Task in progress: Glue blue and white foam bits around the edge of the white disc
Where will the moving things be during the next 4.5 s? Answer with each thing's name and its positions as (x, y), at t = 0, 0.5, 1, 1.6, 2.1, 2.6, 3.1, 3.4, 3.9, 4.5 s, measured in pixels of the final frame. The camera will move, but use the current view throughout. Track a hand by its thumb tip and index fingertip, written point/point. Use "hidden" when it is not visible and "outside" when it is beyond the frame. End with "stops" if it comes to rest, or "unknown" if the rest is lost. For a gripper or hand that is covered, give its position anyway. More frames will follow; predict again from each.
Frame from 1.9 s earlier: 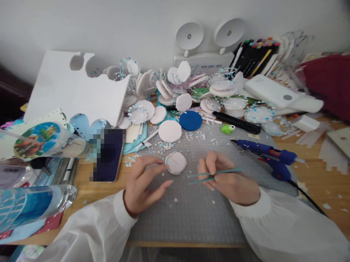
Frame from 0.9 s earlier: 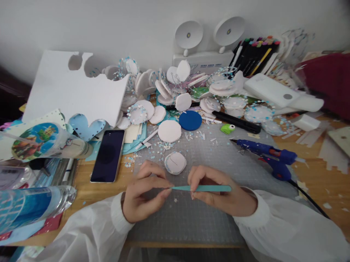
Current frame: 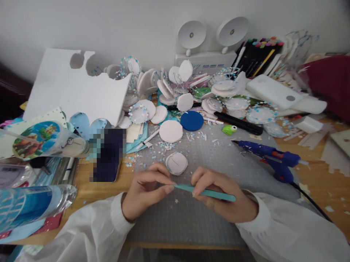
teal tweezers: (205, 192) (207, 197) (209, 201) (238, 177) (215, 159) (213, 160) (222, 163) (213, 173) (211, 175) (208, 178)
tiny blue foam bit: hidden hidden hidden hidden hidden hidden (194, 162) (185, 176) (184, 178) (179, 181)
left hand: (174, 188)/(178, 188) (174, 190)/(177, 188) (175, 196)/(178, 196) (158, 172)/(161, 173) (150, 164)/(146, 182) (154, 170)/(155, 168) (165, 177)/(165, 172) (165, 181)/(172, 186) (161, 179)/(160, 198) (174, 185)/(176, 179)
right hand: (199, 197)/(195, 197) (199, 201)/(196, 201) (203, 209)/(201, 206) (219, 174)/(218, 170) (204, 156)/(207, 158) (204, 156)/(210, 158) (222, 156)/(237, 161) (213, 166)/(227, 169) (212, 167)/(226, 170) (207, 170)/(224, 173)

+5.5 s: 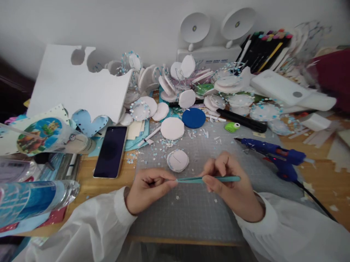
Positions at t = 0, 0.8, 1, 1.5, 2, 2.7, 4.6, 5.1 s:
teal tweezers: (209, 179) (209, 178) (210, 182) (209, 181) (209, 181) (209, 179) (163, 199) (163, 196)
blue hot glue gun: (275, 154) (275, 154) (275, 154) (275, 154) (275, 154) (275, 154) hidden (227, 160)
tiny blue foam bit: (177, 180) (175, 182) (177, 184) (176, 183) (176, 182) (178, 182) (180, 171) (177, 169)
left hand: (176, 182)/(176, 184) (174, 185)/(175, 186) (175, 187)/(176, 188) (174, 186)/(175, 187) (176, 184)/(175, 185) (175, 182)/(178, 186) (176, 182)/(167, 202) (178, 177)/(169, 201)

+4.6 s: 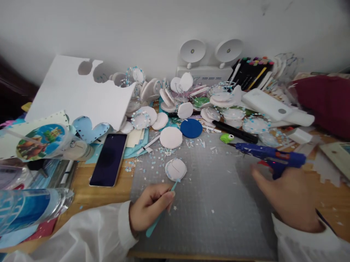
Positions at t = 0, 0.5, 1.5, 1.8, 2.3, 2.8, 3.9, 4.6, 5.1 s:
teal tweezers: (162, 208) (162, 206) (165, 208) (165, 208) (165, 208) (165, 216) (183, 261) (197, 235) (223, 230)
blue hot glue gun: hidden (223, 170) (224, 171) (225, 171) (225, 173) hidden (268, 163) stops
tiny blue foam bit: (179, 180) (176, 178) (181, 182) (181, 182) (181, 182) (181, 185) (205, 212) (190, 195) (196, 197)
left hand: (175, 191)/(165, 212) (177, 186)/(167, 211) (182, 193)/(169, 215) (181, 192)/(168, 214) (181, 192)/(168, 216) (181, 197)/(170, 223) (205, 234)/outside (195, 201)/(197, 226) (184, 219)/(188, 216)

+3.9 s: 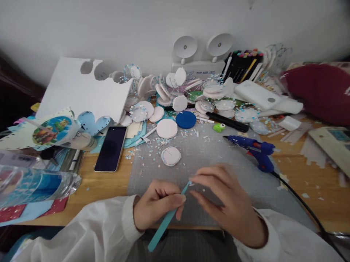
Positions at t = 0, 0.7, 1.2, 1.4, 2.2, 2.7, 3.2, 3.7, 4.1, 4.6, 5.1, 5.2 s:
teal tweezers: (170, 216) (184, 202) (208, 200) (202, 181) (195, 176) (195, 175) (197, 179) (197, 179) (198, 176) (210, 143) (206, 140) (205, 140)
tiny blue foam bit: (190, 182) (180, 172) (187, 175) (181, 165) (176, 162) (175, 162) (182, 163) (181, 163) hidden hidden hidden hidden
left hand: (188, 195)/(176, 222) (184, 176)/(185, 196) (174, 191)/(179, 190) (171, 184)/(174, 176) (168, 176)/(173, 162) (168, 175)/(174, 162) (164, 170)/(170, 161) (166, 173)/(173, 163) (165, 170)/(171, 163) (164, 170)/(170, 160) (167, 173)/(168, 175) (168, 174)/(165, 179)
right hand: (196, 189)/(194, 183) (188, 197)/(186, 202) (197, 188)/(203, 203) (193, 174)/(202, 184) (189, 170)/(194, 178) (188, 170)/(194, 177) (192, 171)/(192, 178) (192, 172)/(190, 177) (192, 171)/(195, 174) (202, 141)/(204, 138) (200, 139)/(201, 139) (200, 138)/(200, 139)

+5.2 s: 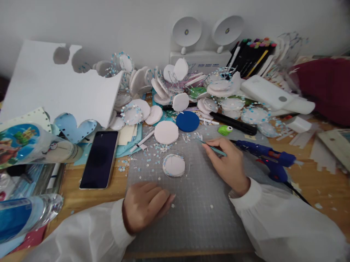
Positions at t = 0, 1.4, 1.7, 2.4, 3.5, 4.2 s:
teal tweezers: (213, 148) (218, 150) (216, 149) (213, 170) (205, 180) (208, 177)
tiny white foam bit: hidden hidden hidden (185, 174) (176, 188) (181, 182)
right hand: (206, 146)/(206, 147) (210, 147)/(211, 148) (209, 146)/(209, 147) (213, 166)/(219, 171) (202, 176)/(209, 180) (206, 173)/(212, 177)

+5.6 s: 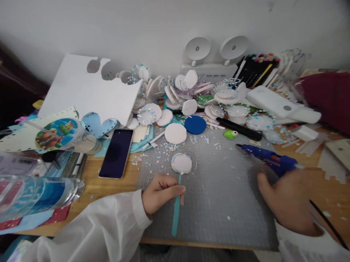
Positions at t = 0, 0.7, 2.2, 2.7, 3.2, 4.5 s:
teal tweezers: (177, 205) (177, 205) (178, 205) (181, 206) (184, 205) (206, 182)
blue hot glue gun: (272, 159) (228, 167) (268, 146) (266, 153) stops
left hand: (188, 186)/(182, 208) (189, 189)/(182, 210) (188, 190)/(184, 211) (190, 189)/(187, 209) (191, 186)/(165, 200) (173, 182)/(181, 169)

